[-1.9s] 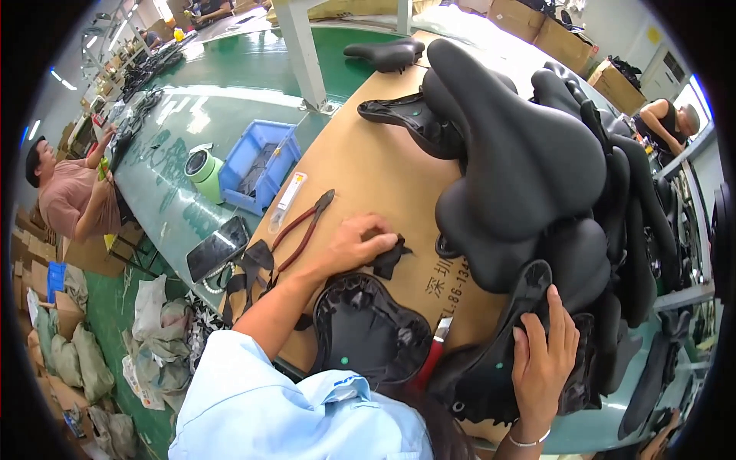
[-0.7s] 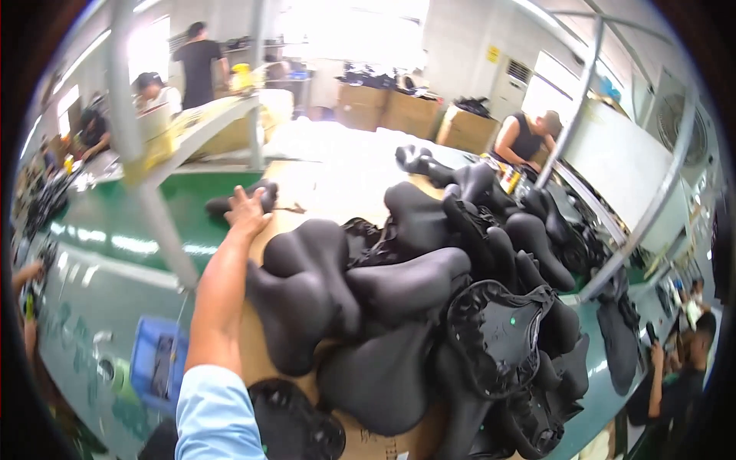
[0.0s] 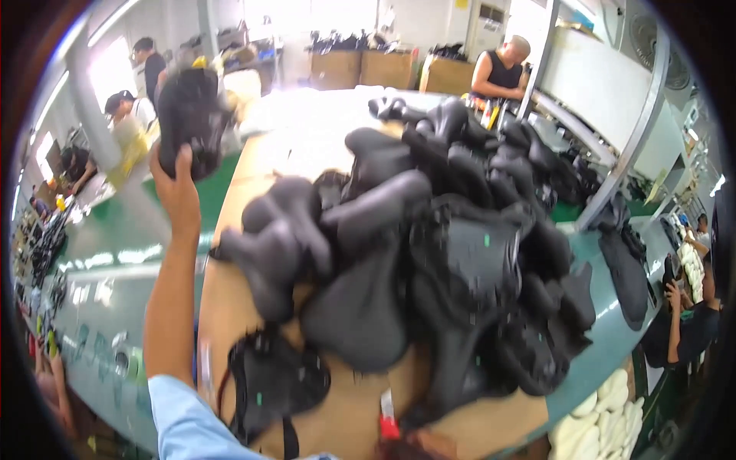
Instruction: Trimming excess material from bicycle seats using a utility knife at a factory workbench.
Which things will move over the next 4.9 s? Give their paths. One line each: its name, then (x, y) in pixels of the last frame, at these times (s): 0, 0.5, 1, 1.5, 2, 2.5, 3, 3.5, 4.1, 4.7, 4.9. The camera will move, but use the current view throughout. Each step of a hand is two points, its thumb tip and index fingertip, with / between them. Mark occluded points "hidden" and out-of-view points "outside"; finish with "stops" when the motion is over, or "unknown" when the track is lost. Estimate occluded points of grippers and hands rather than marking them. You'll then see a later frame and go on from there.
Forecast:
black bicycle seat: (192, 120) (332, 459) (352, 454) (357, 443) stops
red utility knife: (390, 423) outside outside (420, 458) outside outside outside outside outside outside outside
left hand: (179, 145)/(162, 139) (255, 445)/(266, 437) (370, 443)/(367, 439) (403, 443)/(394, 443) (394, 453)/(387, 454) (394, 454)/(386, 454) (405, 459)/outside outside outside outside outside
right hand: (384, 433)/(401, 423) (444, 450)/(446, 434) outside/(419, 443) outside/(428, 441) outside/(432, 441) outside/(428, 437) outside/(447, 448) outside outside/(455, 453) outside/(452, 456) outside/(452, 457)

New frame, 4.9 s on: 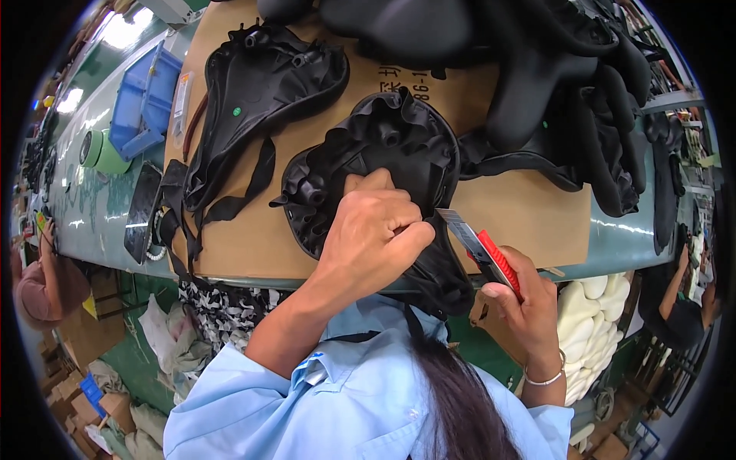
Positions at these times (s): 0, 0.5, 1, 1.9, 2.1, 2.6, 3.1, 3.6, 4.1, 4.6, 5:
black bicycle seat: (379, 178) (382, 181) (381, 214) (368, 186) (367, 184) (373, 206) (372, 225) (372, 238) (363, 223) (367, 229) (371, 229)
red utility knife: (488, 258) (485, 309) (498, 307) (465, 280) (466, 274) (482, 298) (392, 374) (491, 225) (508, 250) (471, 292) (485, 263)
left hand: (418, 233)/(394, 236) (415, 207)/(407, 226) (400, 281)/(389, 253) (396, 226)/(396, 215) (399, 227)/(400, 218) (432, 231)/(425, 217) (432, 148)/(433, 151) (337, 203)/(303, 183) (445, 244)/(417, 248) (420, 253)/(414, 261) (388, 237)/(394, 245)
right hand: (480, 287)/(493, 250) (482, 335)/(491, 309) (485, 323)/(510, 289) (469, 305)/(471, 263) (479, 293)/(457, 256) (488, 305)/(499, 254) (411, 374)/(396, 313) (444, 246)/(466, 204) (498, 264)/(515, 220) (483, 317)/(481, 272) unknown

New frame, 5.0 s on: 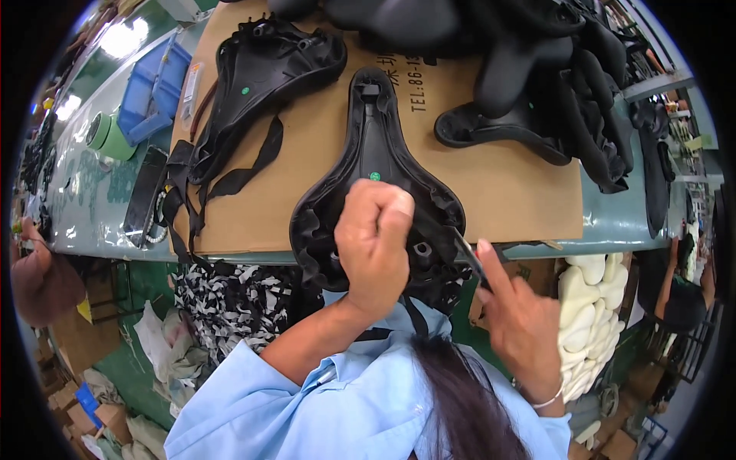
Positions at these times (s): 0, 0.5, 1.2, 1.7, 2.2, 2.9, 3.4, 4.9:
black bicycle seat: (376, 190) (371, 142) (398, 191) (441, 186) (394, 205) (390, 248) (415, 237) (373, 210)
red utility knife: (486, 228) (497, 194) (490, 221) (463, 266) (478, 268) (488, 216) (484, 282) (470, 237)
long black trim strip: hidden hidden hidden hidden (454, 168) (417, 91) (219, 25) (269, 102)
left hand: (392, 198)/(398, 208) (448, 178)/(434, 167) (472, 148)/(456, 162) (498, 135)/(493, 110) (444, 157)/(435, 151) (401, 46)/(420, 117) outside/(276, 34) (257, 103)/(263, 123)

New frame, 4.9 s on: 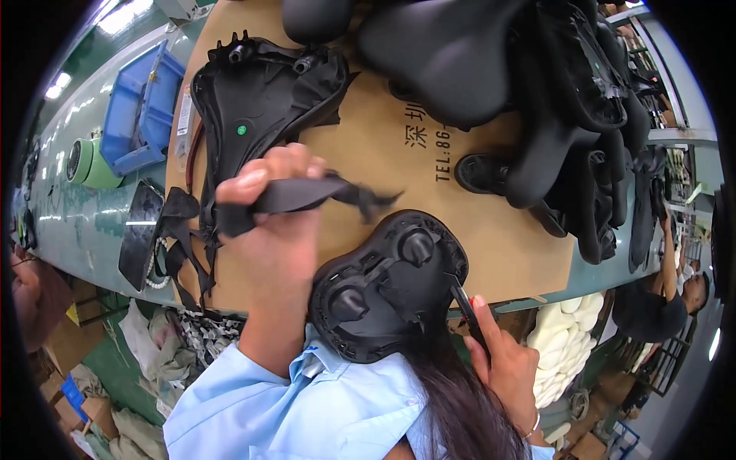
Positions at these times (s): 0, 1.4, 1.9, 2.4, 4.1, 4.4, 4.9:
red utility knife: (469, 313) (288, 282) (223, 323) (209, 323) (250, 327) (255, 335) (172, 323)
red-handled cutting pliers: (193, 152) (193, 152) (225, 140) (206, 170) (298, 315) (150, 169) (187, 204)
left hand: (281, 200)/(287, 219) (322, 320)/(340, 270) (217, 313)/(233, 308) (202, 314)/(213, 301) (266, 346)/(276, 324) (268, 343)/(277, 330) (141, 330)/(171, 304)
right hand: (467, 341)/(477, 295) (307, 315)/(299, 254) (204, 155)/(213, 137) (216, 185)/(234, 188) (298, 349)/(305, 348) (142, 166)/(148, 179) (173, 288)/(173, 258)

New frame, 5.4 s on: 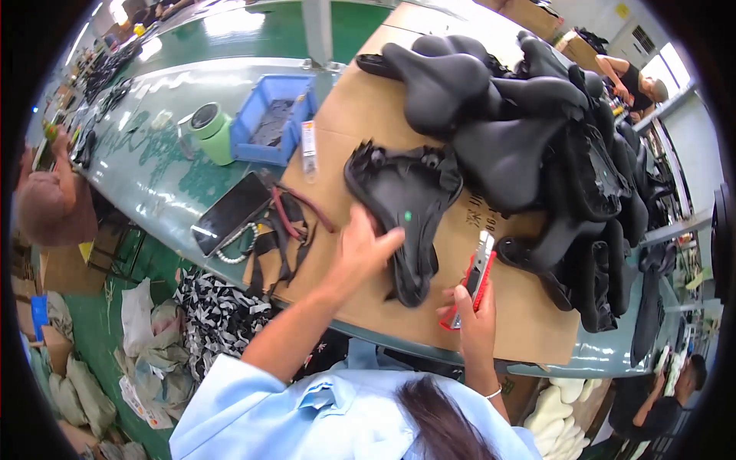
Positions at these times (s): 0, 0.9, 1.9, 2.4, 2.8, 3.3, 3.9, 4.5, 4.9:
black bicycle seat: (406, 207) (461, 262) (470, 282) (477, 287) (462, 261) (460, 257) (454, 285) (452, 302) (433, 292)
red utility knife: (474, 278) (492, 311) (458, 378) (479, 353) (487, 343) (502, 352) (474, 364) (501, 339) (507, 278)
black strip of seat cover: hidden hidden (457, 255) hidden hidden hidden (472, 236) stops
left hand: (403, 233)/(377, 222) (470, 295)/(461, 295) (467, 231)/(469, 239) (459, 378)/(460, 363) (455, 287)/(451, 279) (457, 281)/(451, 277) (485, 305)/(478, 300) (414, 245)/(410, 231) (459, 319)/(439, 315)
right hand: (464, 285)/(467, 271) (486, 334)/(507, 297) (452, 393)/(474, 365) (439, 374)/(505, 343) (478, 363)/(500, 331) (511, 372)/(499, 334) (482, 364)/(483, 338) (469, 346)/(484, 326) (492, 299)/(495, 277)

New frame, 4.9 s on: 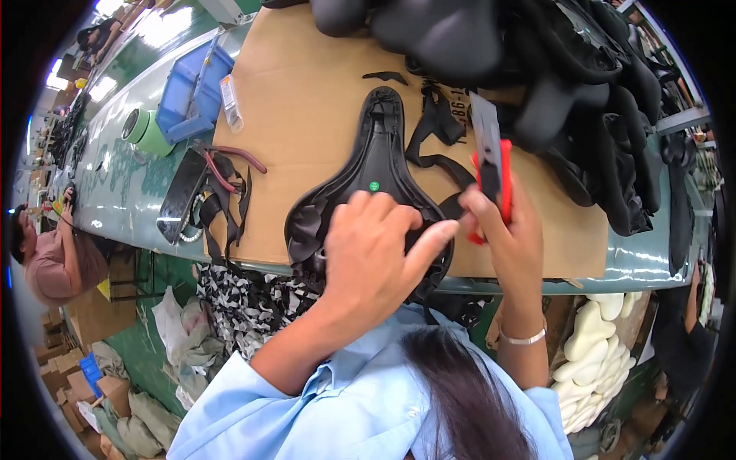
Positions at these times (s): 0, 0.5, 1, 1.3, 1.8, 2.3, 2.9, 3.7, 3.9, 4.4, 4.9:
black bicycle seat: (373, 207) (378, 209) (367, 190) (378, 193) (368, 189) (372, 181) (394, 206) (386, 278) (401, 268) (403, 246) outside
red utility knife: (491, 170) (476, 268) (486, 219) (479, 210) (464, 217) (481, 210) (510, 214) (474, 272) (475, 300) (498, 230) (599, 214)
long black trim strip: hidden hidden hidden (437, 126) (450, 111) (427, 160) (373, 142) (410, 217) (356, 154) (303, 112) (369, 58)
left hand: (435, 236)/(409, 236) (430, 245)/(423, 252) (427, 190)/(426, 194) (416, 51)/(422, 73) (453, 82)/(437, 99) (416, 159)/(408, 146) (367, 126)/(359, 146) (432, 229)/(403, 214) (379, 129)/(357, 158) (355, 181)/(346, 155) (364, 37)/(365, 21)
right hand: (475, 202)/(476, 174) (489, 303)/(471, 255) (504, 249)/(491, 204) (479, 235)/(481, 190) (464, 239)/(474, 197) (484, 232)/(475, 188) (512, 233)/(503, 194) (483, 309)/(483, 254) (474, 328)/(487, 279) (455, 260)/(497, 219) (581, 210)/(595, 192)

